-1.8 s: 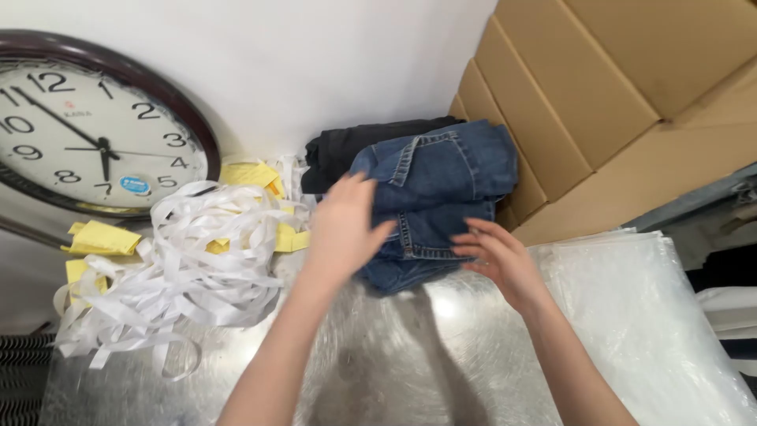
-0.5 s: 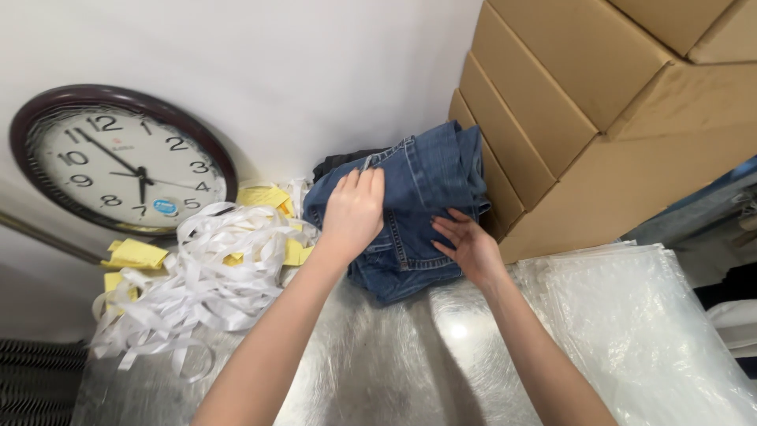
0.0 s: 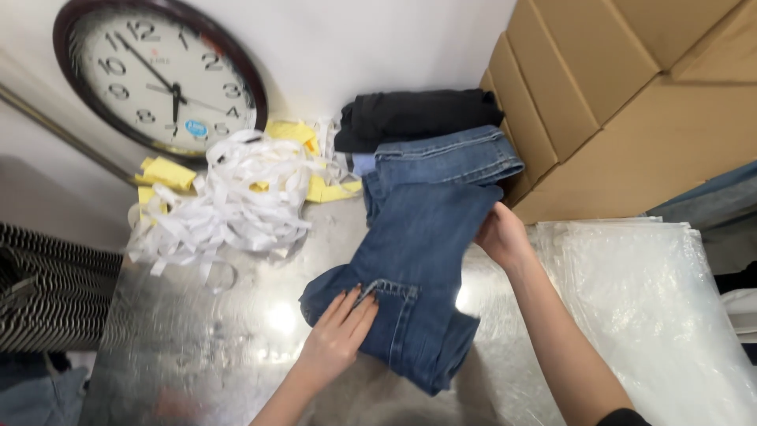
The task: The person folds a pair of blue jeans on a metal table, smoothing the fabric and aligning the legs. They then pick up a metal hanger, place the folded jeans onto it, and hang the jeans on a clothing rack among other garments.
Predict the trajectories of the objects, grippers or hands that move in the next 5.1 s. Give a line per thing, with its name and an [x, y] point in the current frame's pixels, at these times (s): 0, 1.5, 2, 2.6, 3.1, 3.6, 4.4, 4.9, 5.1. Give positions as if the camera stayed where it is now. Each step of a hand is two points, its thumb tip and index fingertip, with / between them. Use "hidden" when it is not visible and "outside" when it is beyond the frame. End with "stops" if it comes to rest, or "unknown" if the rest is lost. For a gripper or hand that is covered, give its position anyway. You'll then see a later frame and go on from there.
dark blue faded jeans: [414, 272] [446, 334] [328, 348] [352, 319] [371, 327] [385, 330] [389, 331] [422, 323] [427, 322]
left hand: [344, 324]/[375, 306] [404, 316]/[386, 290] [294, 361]/[303, 353] [351, 324]/[328, 294] [366, 318]/[351, 290] [366, 320]/[350, 291] [318, 338]/[293, 311] [424, 314]/[396, 289] [425, 315]/[399, 288]
right hand: [483, 204]/[476, 200] [536, 251]/[544, 229] [225, 317]/[239, 312] [381, 353]/[404, 294] [443, 340]/[462, 276] [518, 330]/[554, 299] [537, 340]/[541, 296] [521, 322]/[573, 291] [529, 330]/[568, 286]

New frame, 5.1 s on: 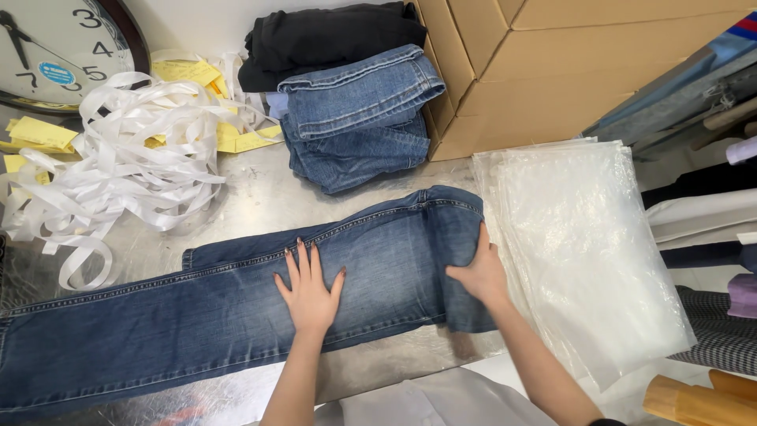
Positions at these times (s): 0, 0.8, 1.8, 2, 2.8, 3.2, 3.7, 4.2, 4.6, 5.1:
dark blue faded jeans: [337, 278] [335, 273] [350, 274] [336, 284] [327, 289] [296, 294] [301, 288] [292, 300] [298, 298] [325, 298]
left hand: [342, 270]/[313, 246] [332, 275]/[304, 246] [383, 262]/[362, 220] [416, 271]/[431, 221] [391, 282]/[392, 266] [354, 270]/[317, 254] [393, 334]/[388, 271] [395, 323]/[386, 276] [385, 291]/[389, 275] [359, 267]/[360, 254]
right hand: [447, 272]/[485, 224] [466, 257]/[498, 210] [487, 277]/[492, 236] [448, 311]/[446, 268] [432, 269]/[440, 268] [358, 310]/[351, 301] [396, 266]/[401, 277] [389, 265]/[395, 273] [389, 267]/[387, 272] [420, 286]/[412, 271]

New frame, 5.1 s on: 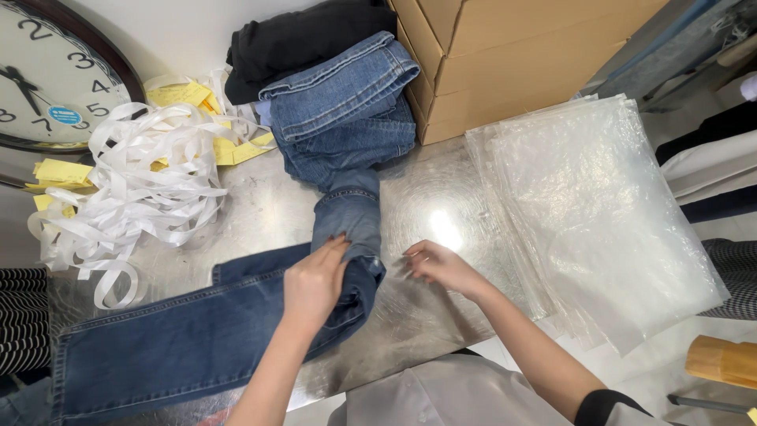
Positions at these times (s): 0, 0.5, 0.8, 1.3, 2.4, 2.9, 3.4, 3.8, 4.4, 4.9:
dark blue faded jeans: [319, 290] [325, 289] [324, 285] [337, 284] [308, 311] [257, 329] [276, 320] [273, 314] [262, 312] [276, 306]
left hand: [348, 257]/[349, 245] [319, 235]/[318, 229] [319, 223]/[317, 217] [297, 214]/[298, 212] [354, 299]/[281, 224] [80, 341]/[80, 338] [262, 316]/[218, 303] [315, 307]/[288, 288] [318, 293]/[287, 278] [317, 291]/[287, 274]
right hand: [415, 269]/[408, 255] [358, 320]/[363, 259] [372, 281]/[368, 271] [441, 204]/[439, 218] [349, 215]/[331, 216] [312, 313]/[292, 278] [363, 337]/[324, 303] [378, 329]/[358, 284] [399, 283]/[407, 248] [427, 243]/[465, 207]

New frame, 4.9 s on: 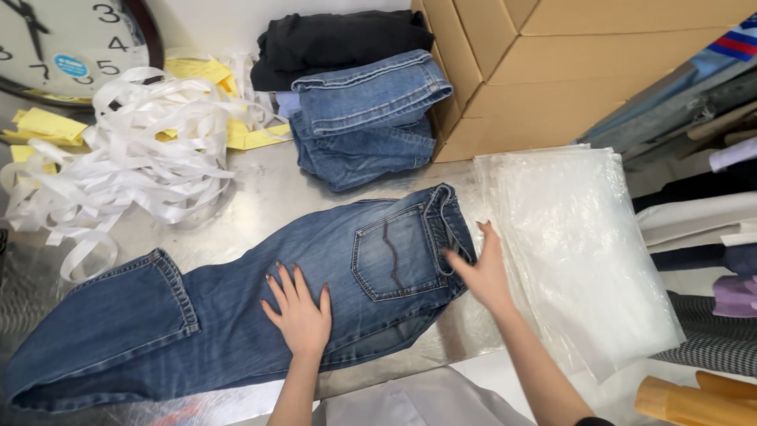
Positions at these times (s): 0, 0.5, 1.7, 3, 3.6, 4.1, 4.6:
dark blue faded jeans: [284, 296] [300, 293] [336, 309] [373, 258] [342, 285] [347, 309] [371, 306]
left hand: [324, 287]/[295, 266] [326, 286]/[296, 266] [361, 308]/[346, 326] [346, 235]/[355, 210] [325, 311]/[323, 293] [302, 318]/[299, 308] [252, 343]/[241, 345]
right hand: [445, 251]/[482, 223] [497, 244]/[495, 230] [525, 257]/[526, 264] [543, 260]/[548, 270] [529, 250]/[538, 262] [553, 245]/[560, 255] [584, 238]/[596, 254]

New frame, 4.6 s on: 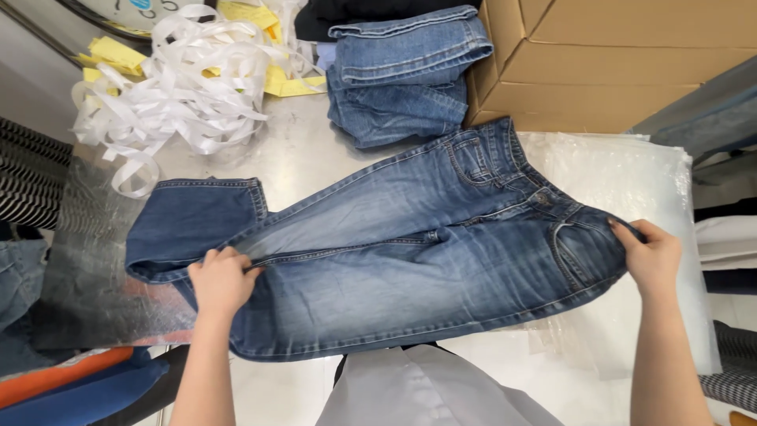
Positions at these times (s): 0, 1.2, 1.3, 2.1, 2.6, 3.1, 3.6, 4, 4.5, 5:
dark blue faded jeans: [373, 254] [353, 253] [339, 250] [251, 214] [327, 212] [327, 199] [301, 187] [280, 174] [308, 181] [324, 186]
left hand: [259, 270]/[250, 270] [162, 281]/[134, 294] [154, 272]/[107, 282] outside/[21, 130] [151, 138]/[161, 154] [187, 105]/[199, 127] [135, 50]/[169, 69] [74, 10]/[86, 15] [9, 57]/[24, 84] [51, 107]/[63, 127]
right hand: [613, 223]/[624, 241] [300, 209]/[290, 194] [256, 227]/[243, 208] [214, 153]/[221, 158] [289, 125]/[295, 135] [288, 133]/[298, 140] [284, 158]/[294, 161] [309, 144]/[308, 150] [275, 109]/[278, 111] [248, 90]/[253, 84]

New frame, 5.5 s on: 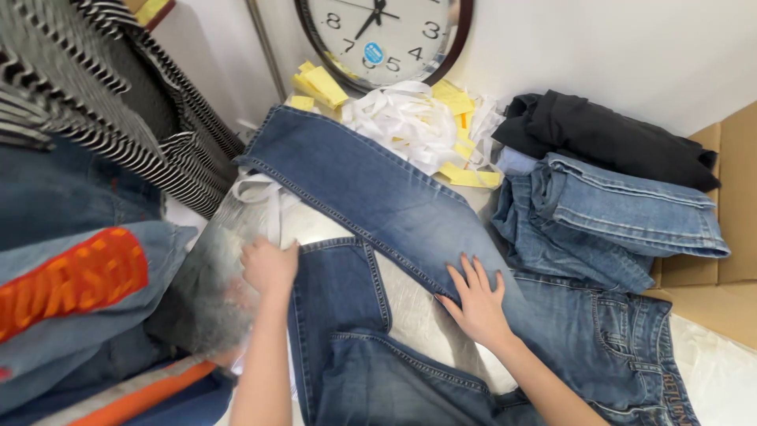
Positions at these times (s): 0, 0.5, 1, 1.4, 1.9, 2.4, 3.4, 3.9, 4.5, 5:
dark blue faded jeans: [479, 331] [467, 335] [466, 335] [453, 324] [472, 325] [482, 321] [504, 331] [518, 341] [521, 361] [523, 357]
left hand: [293, 243]/[264, 245] [290, 271]/[281, 275] [260, 288]/[211, 265] [373, 312]/[372, 286] [381, 304]/[371, 292] [386, 302]/[373, 293] [415, 308]/[406, 278] [524, 342]/[519, 304] [521, 357]/[511, 308] [520, 356]/[510, 309]
right hand: [441, 295]/[447, 268] [435, 306]/[441, 272] [437, 302]/[442, 273] [591, 336]/[595, 324] [674, 378]/[699, 382] [666, 371]/[681, 377] outside outside outside outside

